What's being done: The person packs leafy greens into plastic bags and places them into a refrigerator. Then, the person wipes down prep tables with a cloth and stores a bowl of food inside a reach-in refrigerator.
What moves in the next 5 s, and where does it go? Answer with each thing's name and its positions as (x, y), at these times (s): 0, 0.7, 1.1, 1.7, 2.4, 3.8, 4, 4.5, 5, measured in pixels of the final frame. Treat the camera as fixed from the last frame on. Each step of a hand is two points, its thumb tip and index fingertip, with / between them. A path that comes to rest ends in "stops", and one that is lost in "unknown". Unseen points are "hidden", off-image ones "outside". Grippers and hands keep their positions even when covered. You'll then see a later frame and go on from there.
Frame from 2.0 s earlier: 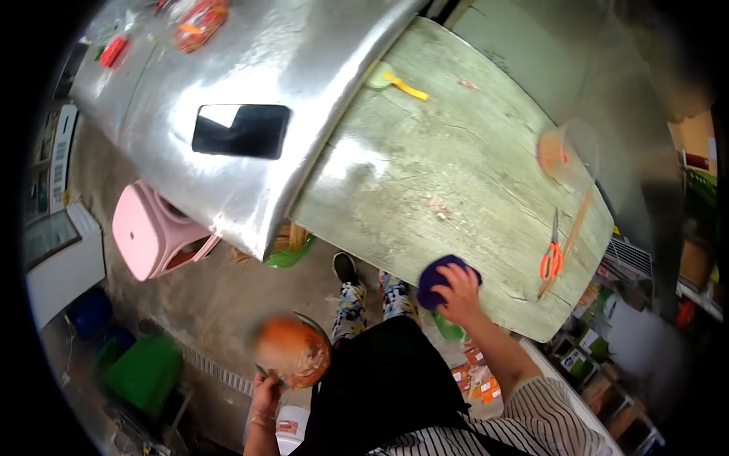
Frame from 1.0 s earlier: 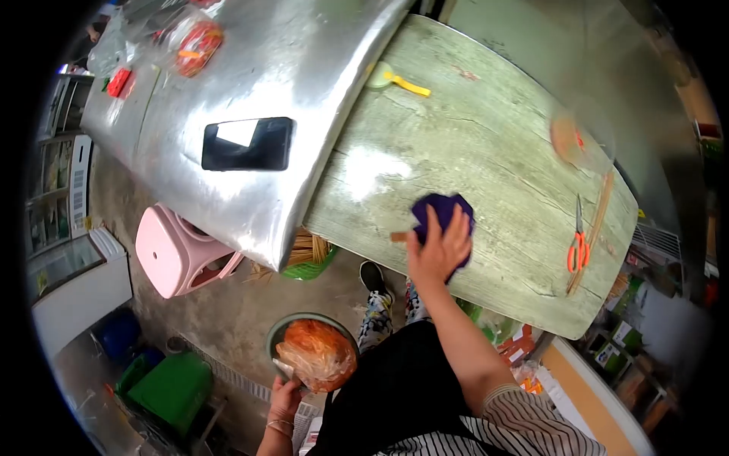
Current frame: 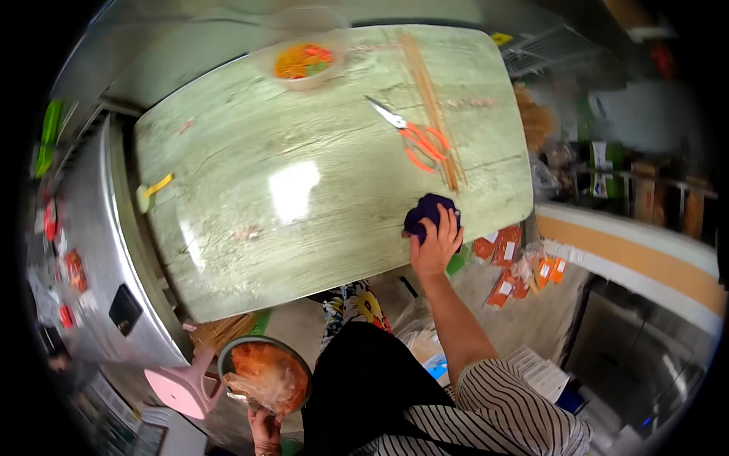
purple cloth: (431, 218) (514, 236) (508, 163) (488, 73) (479, 237) (421, 9) (479, 12) (509, 25) (461, 55)
green bowl of bagged orange food: (264, 375) (268, 358) (257, 331) (244, 292) (257, 242) stops
right hand: (413, 239)/(420, 222) (535, 230)/(536, 226) unknown

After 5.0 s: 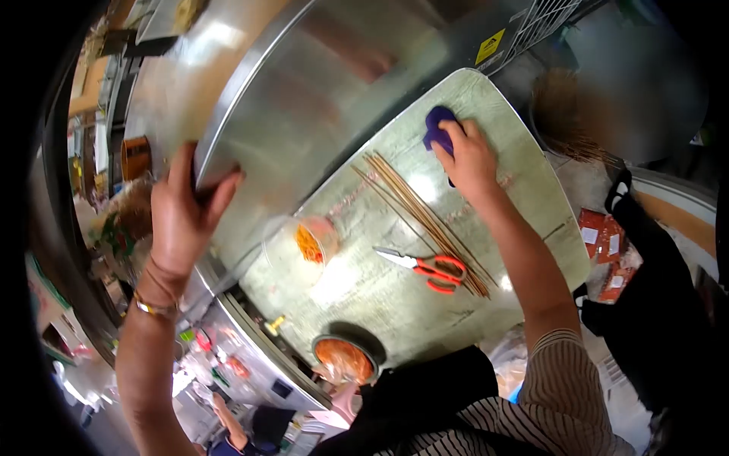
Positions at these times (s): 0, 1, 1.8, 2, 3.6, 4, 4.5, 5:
purple cloth: (441, 132) (459, 156) (459, 156) (459, 156) hidden (465, 321) (327, 308) (273, 266)
bunch of bamboo skewers: (427, 222) (436, 238) (645, 161) (618, 133) hidden hidden hidden hidden
clear plastic tub of rubber bands: (302, 243) (302, 243) (302, 243) (302, 243) (302, 243) (302, 243) (276, 282) (250, 312)
right hand: (434, 141)/(442, 125) (435, 239)/(432, 235) (641, 146)/(631, 142) (604, 119)/(599, 121) unknown

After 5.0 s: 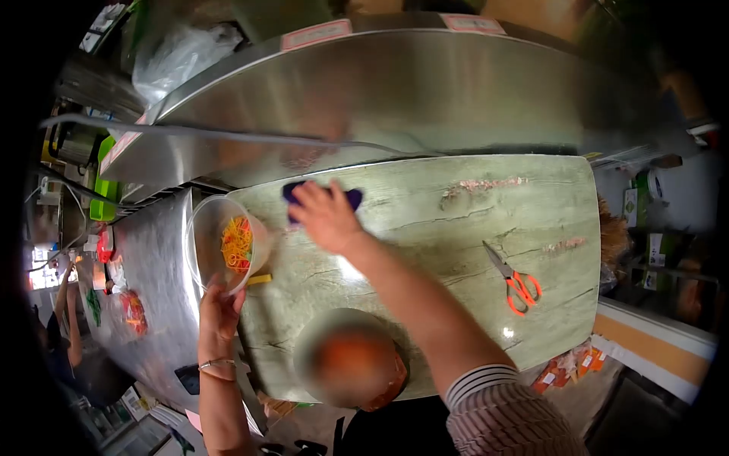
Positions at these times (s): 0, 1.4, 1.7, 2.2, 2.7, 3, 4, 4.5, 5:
purple cloth: (319, 199) (589, 301) (522, 234) (592, 295) (471, 381) (444, 398) (255, 402) (486, 377) outside
green bowl of bagged orange food: (355, 363) (355, 363) (355, 363) (355, 363) (355, 363) (361, 367) outside outside outside
clear plastic tub of rubber bands: (226, 243) (243, 226) stops
orange-handled scissors: (515, 282) (488, 225) (373, 193) (370, 201) stops
left hand: (221, 285)/(222, 271) (471, 251)/(476, 234) (358, 225)/(357, 191) (252, 405)/(256, 396) (317, 422)/(314, 395) (327, 406)/(327, 380) outside outside outside
right hand: (310, 224)/(294, 207) (568, 297)/(582, 285) (465, 251)/(471, 230) (563, 297)/(571, 284) (426, 389)/(420, 378) (420, 409)/(407, 402) (295, 403)/(281, 397) (511, 350)/(497, 350) (219, 402)/(188, 382)

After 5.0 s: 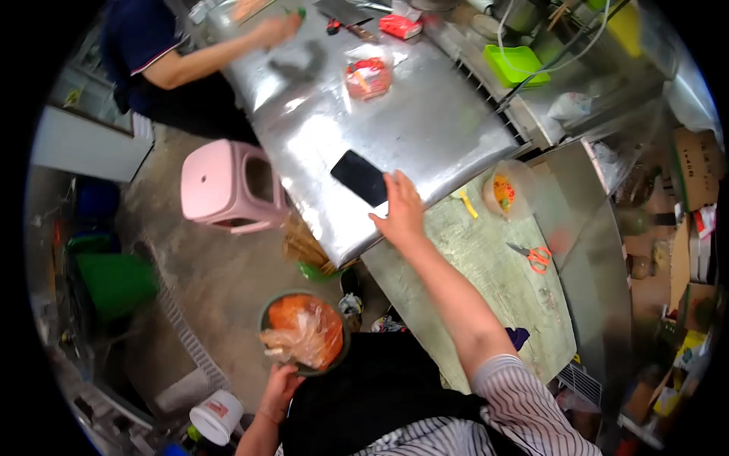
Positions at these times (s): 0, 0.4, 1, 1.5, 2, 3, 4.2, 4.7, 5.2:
purple cloth: (516, 339) (516, 337) (517, 335) (461, 298) (378, 124) (295, 315) (126, 344) (189, 415) outside
green bowl of bagged orange food: (304, 332) (277, 321) (296, 318) (292, 320) (286, 335) (288, 353) (260, 441) (282, 452) outside
black smartphone: (362, 178) (429, 161) (462, 136) (462, 136) (462, 136) (462, 136) hidden hidden hidden
left hand: (295, 369)/(288, 352) (269, 357)/(264, 336) (280, 356)/(282, 339) (275, 358)/(277, 343) (281, 368)/(278, 355) (303, 389)/(299, 377) (266, 444)/(265, 441) (268, 446)/(278, 446) outside
right hand: (375, 215)/(389, 180) (427, 181)/(447, 155) (527, 319)/(538, 316) (453, 313)/(465, 300) (385, 149)/(385, 130) (338, 295)/(320, 290) (127, 331)/(134, 333) (185, 405)/(186, 406) outside

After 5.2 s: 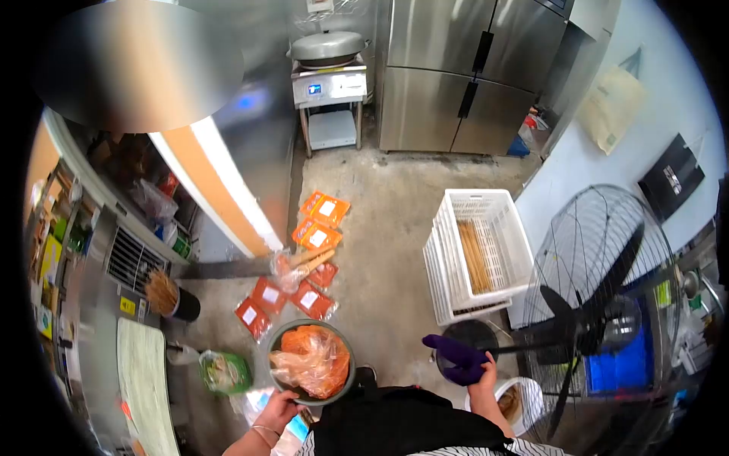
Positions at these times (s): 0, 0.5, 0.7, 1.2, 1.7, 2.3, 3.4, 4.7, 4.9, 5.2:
purple cloth: (458, 358) (471, 215) (460, 168) (460, 158) (516, 145) (550, 145) (534, 91) (512, 55) (521, 61) (526, 64)
green bowl of bagged orange food: (311, 363) (338, 198) (339, 163) (399, 89) (485, 99) (540, 110) (560, 117) (575, 144) stops
stainless steel refrigerator door: hidden hidden hidden (541, 202) (541, 202) (541, 202) (515, 146) (502, 122) (507, 127) (508, 132)
left hand: (295, 397)/(294, 377) (322, 242)/(326, 236) (322, 202)/(327, 203) (376, 101)/(379, 102) (464, 104)/(467, 107) (522, 109)/(526, 113) (557, 117)/(558, 124) (575, 159)/(571, 165) (579, 156)/(574, 166) (573, 141)/(570, 149)
right hand: (481, 365)/(484, 352) (493, 207)/(482, 204) (471, 161)/(463, 162) (473, 156)/(470, 158) (524, 145)/(524, 148) (553, 144)/(556, 150) (535, 92)/(534, 92) (509, 58)/(508, 57) (517, 63)/(516, 61) (523, 67)/(521, 63)

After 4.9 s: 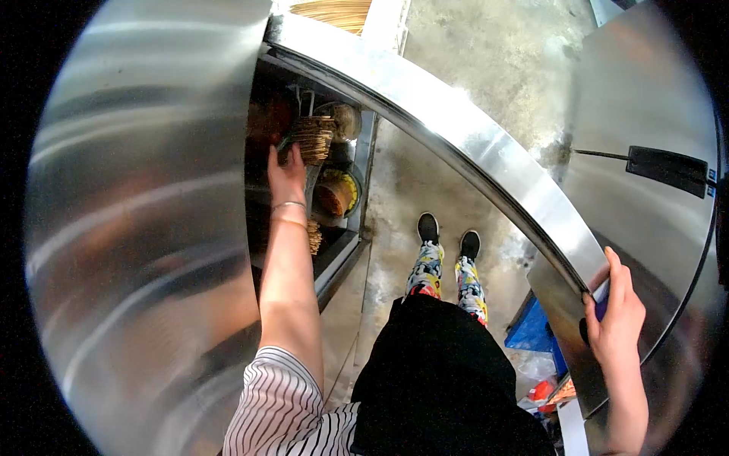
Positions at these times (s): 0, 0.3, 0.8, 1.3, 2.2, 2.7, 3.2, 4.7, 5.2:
purple cloth: (593, 317) (573, 303) (483, 311) (562, 234) (615, 34) outside outside hidden hidden
stainless steel refrigerator door: (461, 137) (453, 129) (324, 173) (324, 173) hidden hidden hidden hidden hidden
left hand: (272, 148)/(284, 150) (292, 195)/(299, 186) (356, 388)/(352, 369) (305, 290)/(308, 296) outside outside unknown
right hand: (595, 299)/(613, 249) (571, 308)/(597, 262) (504, 375)/(495, 358) (610, 231)/(604, 210) outside/(616, 6) unknown

